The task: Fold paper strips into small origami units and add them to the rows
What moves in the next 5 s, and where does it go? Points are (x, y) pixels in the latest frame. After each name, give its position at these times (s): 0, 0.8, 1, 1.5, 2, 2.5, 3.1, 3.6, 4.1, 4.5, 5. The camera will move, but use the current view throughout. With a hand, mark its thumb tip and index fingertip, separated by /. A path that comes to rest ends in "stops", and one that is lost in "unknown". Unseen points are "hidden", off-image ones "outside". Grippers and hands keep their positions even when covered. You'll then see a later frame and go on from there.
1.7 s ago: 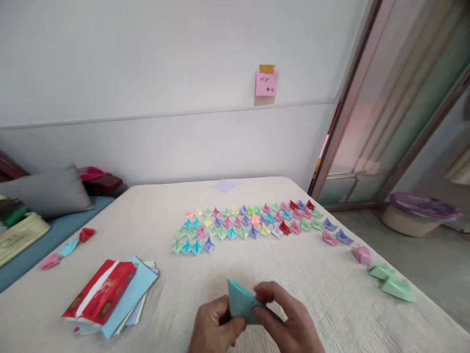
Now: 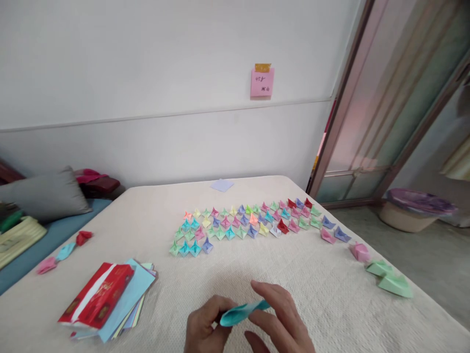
turquoise folded origami paper: (242, 313) (243, 314) (242, 319) (241, 325) (243, 303) (244, 313) (240, 304) (242, 310) (242, 314) (244, 309) (245, 309)
left hand: (238, 312)/(239, 322) (237, 317)/(240, 320) (235, 320)/(239, 318) (236, 323)/(241, 326) (242, 312)/(240, 327) (242, 310)/(249, 298) (232, 297)/(234, 297) (236, 316)/(226, 295) (243, 317)/(241, 312) (236, 312)/(236, 282) (235, 313)/(239, 290)
right hand: (259, 321)/(249, 318) (259, 322)/(248, 322) (257, 321)/(250, 325) (256, 323)/(250, 330) (254, 304)/(255, 318) (249, 314)/(250, 329) (255, 301)/(260, 315) (252, 309)/(260, 299) (249, 322)/(243, 300) (252, 306)/(246, 275) (253, 306)/(250, 292)

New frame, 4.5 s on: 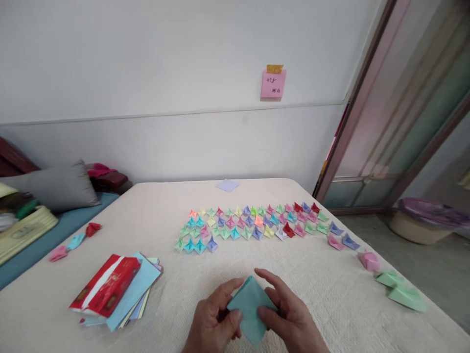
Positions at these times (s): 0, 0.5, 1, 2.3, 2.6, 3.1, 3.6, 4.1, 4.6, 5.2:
turquoise folded origami paper: (251, 309) (252, 309) (252, 310) (248, 311) (249, 303) (248, 313) (249, 307) (251, 309) (250, 307) (244, 295)
left hand: (243, 311)/(243, 282) (242, 312)/(246, 290) (239, 313)/(246, 288) (247, 316)/(252, 312) (240, 304)/(249, 300) (245, 311)/(253, 303) (234, 318)/(247, 327) (236, 326)/(253, 335) (240, 334)/(249, 329) (245, 316)/(229, 314)
right hand: (259, 306)/(253, 275) (260, 307)/(257, 292) (259, 308)/(261, 313) (256, 316)/(255, 313) (253, 302)/(255, 307) (254, 309)/(247, 310) (268, 324)/(258, 322) (272, 324)/(263, 332) (273, 326)/(258, 332) (258, 317)/(266, 307)

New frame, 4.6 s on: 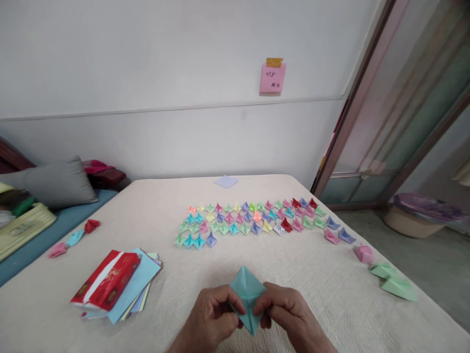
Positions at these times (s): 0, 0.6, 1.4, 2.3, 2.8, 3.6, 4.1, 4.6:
turquoise folded origami paper: (248, 298) (243, 287) (247, 288) (247, 297) (251, 296) (244, 287) (245, 290) (247, 296)
left hand: (239, 323)/(247, 319) (243, 307)/(228, 305) (243, 309)/(232, 311) (247, 298)/(240, 304) (237, 283)/(235, 301) (238, 283)/(237, 296) (238, 292)/(234, 304) (241, 308)/(245, 305)
right hand: (270, 316)/(256, 321) (256, 308)/(264, 298) (248, 296)/(252, 298) (243, 298)/(246, 305) (248, 296)/(249, 302) (247, 288)/(246, 298) (252, 295)/(262, 302) (255, 306)/(260, 303)

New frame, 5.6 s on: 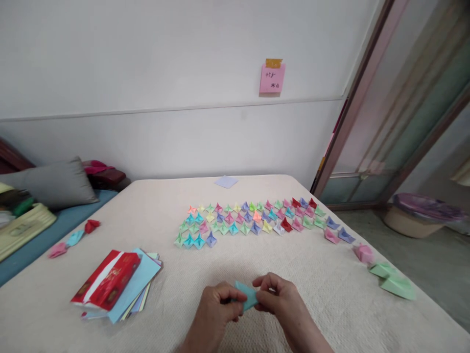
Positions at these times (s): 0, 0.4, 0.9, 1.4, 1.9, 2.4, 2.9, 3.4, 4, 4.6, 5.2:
left hand: (244, 307)/(249, 302) (243, 311)/(253, 306) (244, 303)/(251, 295) (243, 310)/(252, 285) (244, 321)/(250, 277) (250, 309)/(248, 290) (243, 298)/(236, 310) unknown
right hand: (257, 293)/(263, 297) (255, 295)/(263, 298) (251, 297)/(254, 278) (246, 300)/(251, 288) (249, 298)/(253, 286) (249, 297)/(255, 282) (249, 296)/(254, 281) (257, 285)/(255, 284) (251, 304)/(239, 305) (251, 298)/(253, 310) (255, 302)/(255, 303)

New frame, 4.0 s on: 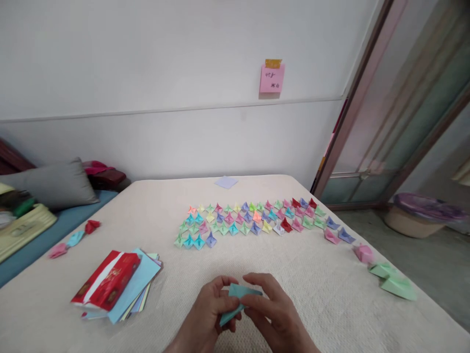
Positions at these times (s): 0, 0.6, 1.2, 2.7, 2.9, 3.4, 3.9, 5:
turquoise folded origami paper: (241, 296) (247, 302) (247, 302) (245, 299) (244, 296) (245, 306) (247, 325) (249, 318)
left hand: (243, 298)/(240, 285) (250, 304)/(242, 296) (235, 285)/(240, 286) (243, 308)/(241, 307) (243, 302)/(242, 301) (239, 290)/(247, 302) (249, 326)/(250, 319) (249, 313)/(247, 320)
right hand: (251, 304)/(238, 305) (251, 299)/(252, 310) (255, 303)/(254, 303) (260, 297)/(252, 304) (262, 297)/(248, 299) (257, 296)/(252, 311) (258, 325)/(255, 323) (251, 314)/(252, 321)

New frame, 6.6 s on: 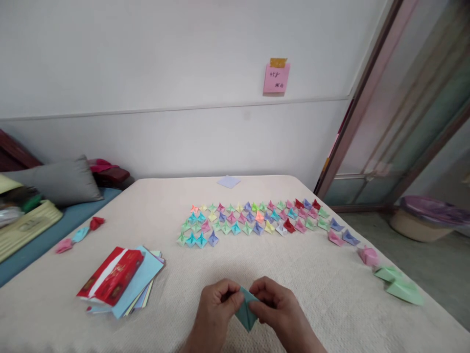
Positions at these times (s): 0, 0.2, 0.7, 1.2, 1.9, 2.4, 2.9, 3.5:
turquoise folded origami paper: (248, 308) (244, 311) (246, 295) (249, 296) (250, 298) (248, 297) (249, 292) (247, 289)
left hand: (245, 292)/(244, 302) (243, 290)/(240, 302) (255, 304)/(247, 292) (249, 296)/(245, 288) (251, 298)/(247, 297) (247, 296)/(243, 295) (241, 299)/(248, 301) (244, 294)/(236, 275)
right hand: (248, 303)/(250, 300) (247, 306)/(248, 310) (249, 292)/(250, 299) (255, 297)/(261, 291) (253, 297)/(262, 294) (250, 295)/(252, 298) (258, 300)/(254, 303) (257, 293)/(262, 298)

